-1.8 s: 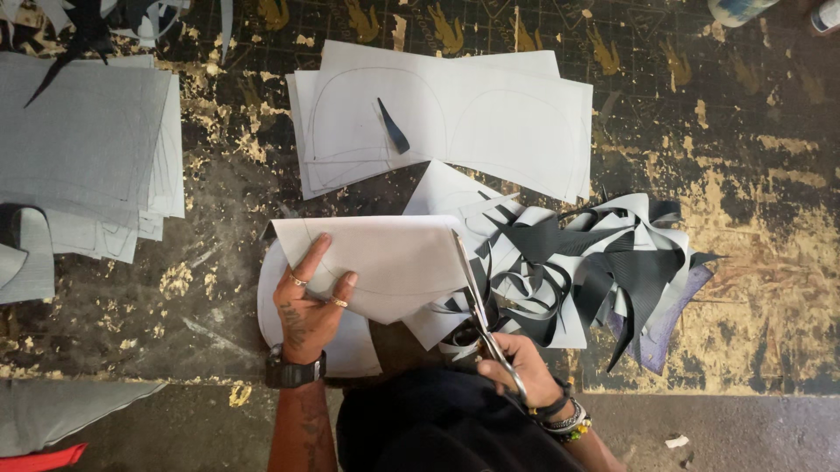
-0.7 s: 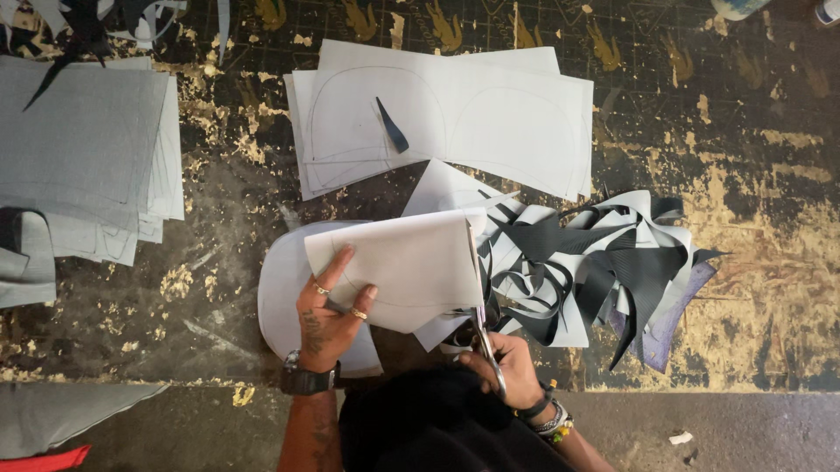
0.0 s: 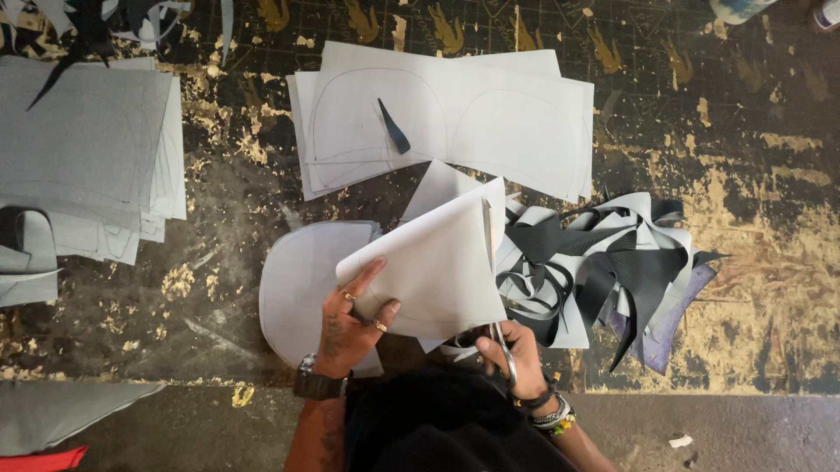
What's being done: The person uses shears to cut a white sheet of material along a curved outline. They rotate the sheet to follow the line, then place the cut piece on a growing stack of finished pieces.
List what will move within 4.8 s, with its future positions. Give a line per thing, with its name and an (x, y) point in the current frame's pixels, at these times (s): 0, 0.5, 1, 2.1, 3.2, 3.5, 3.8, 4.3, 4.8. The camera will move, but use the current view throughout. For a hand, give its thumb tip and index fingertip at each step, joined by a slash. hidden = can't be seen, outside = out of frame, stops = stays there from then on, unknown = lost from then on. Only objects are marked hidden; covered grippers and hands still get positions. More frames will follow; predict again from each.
large metal shears: (497, 312) (497, 309) (502, 323) (478, 329) (476, 325) (476, 329) (472, 317) (477, 314) (517, 286)
white sheet with curved outline and black backing: (430, 266) (434, 269) (445, 270) (427, 284) (422, 280) (421, 280) (428, 281) (439, 281) (343, 201)
left hand: (395, 305)/(382, 258) (403, 310)/(388, 263) (369, 284)/(323, 247) (401, 263)/(369, 228) (430, 275)/(408, 230) (436, 277)/(413, 232) (444, 288)/(425, 241) (453, 304)/(443, 259) (293, 196)/(293, 196)
right hand: (480, 340)/(479, 350) (470, 340)/(472, 348) (499, 363)/(493, 363) (478, 374)/(485, 373) (472, 369)/(484, 366) (466, 366)/(470, 365) (456, 355)/(471, 355) (455, 339)/(467, 344) (493, 333)/(499, 338)

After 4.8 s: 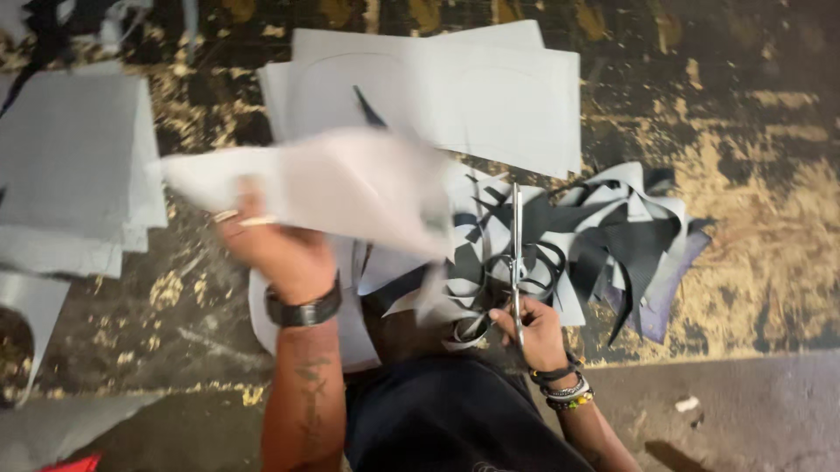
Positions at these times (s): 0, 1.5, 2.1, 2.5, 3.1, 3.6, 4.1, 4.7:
large metal shears: (517, 266) (446, 295) (480, 367) (422, 274) (436, 286) (483, 301) (469, 313) (471, 298)
white sheet with curved outline and black backing: (328, 190) (431, 242) (427, 253) (451, 255) (427, 257) (384, 230) (400, 217) (422, 222)
left hand: (275, 187)/(276, 187) (433, 287)/(452, 316) (450, 376)/(428, 344) (429, 287)/(421, 298) (416, 282)/(427, 295) (380, 277)/(367, 241) (429, 245)/(386, 214) (451, 253)/(410, 218)
right hand: (495, 315)/(501, 320) (456, 306)/(457, 290) (457, 345)/(447, 348) (452, 323)/(437, 316) (450, 337)/(442, 335) (514, 327)/(480, 319) (495, 376)/(466, 342) (489, 359)/(462, 325)

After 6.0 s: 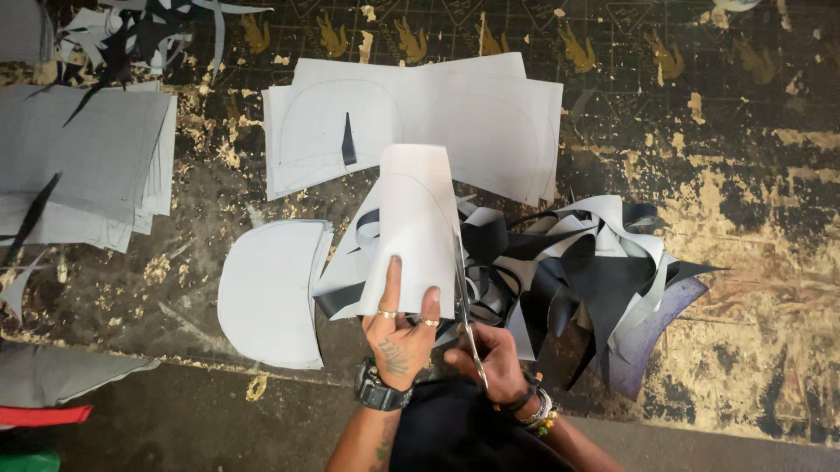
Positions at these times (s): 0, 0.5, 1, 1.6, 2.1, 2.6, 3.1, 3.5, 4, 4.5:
large metal shears: (466, 315) (474, 314) (483, 301) (486, 312) (486, 316) (484, 313) (484, 310) (481, 314) stops
white sheet with curved outline and black backing: (415, 233) (421, 246) (427, 263) (397, 275) (400, 268) (403, 276) (406, 282) (397, 280) (394, 281) (389, 286)
left hand: (434, 292)/(393, 257) (434, 313)/(398, 269) (432, 331)/(402, 276) (392, 307)/(361, 265) (393, 313)/(361, 266) (386, 324)/(368, 267) (391, 330)/(376, 270) (380, 316)/(369, 282) (380, 327)/(354, 262) (379, 335)/(366, 270)
right hand: (446, 356)/(465, 355) (453, 353)/(467, 354) (467, 349)/(476, 351) (473, 360)/(489, 364) (472, 361)/(487, 363) (475, 364)/(484, 361) (471, 359)/(479, 358) (470, 364)/(481, 366) (468, 367)/(480, 367) (472, 367)/(475, 359)

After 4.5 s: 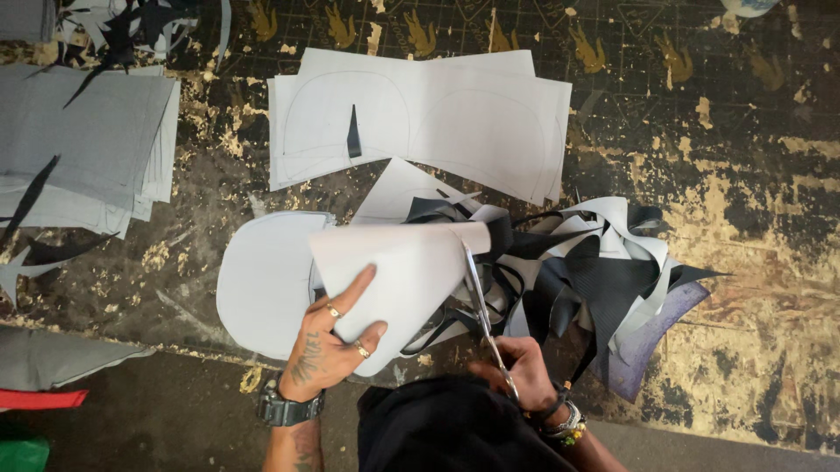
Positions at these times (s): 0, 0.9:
left hand: (383, 331)/(371, 265) (383, 312)/(368, 262)
right hand: (473, 368)/(476, 359) (481, 376)/(491, 374)

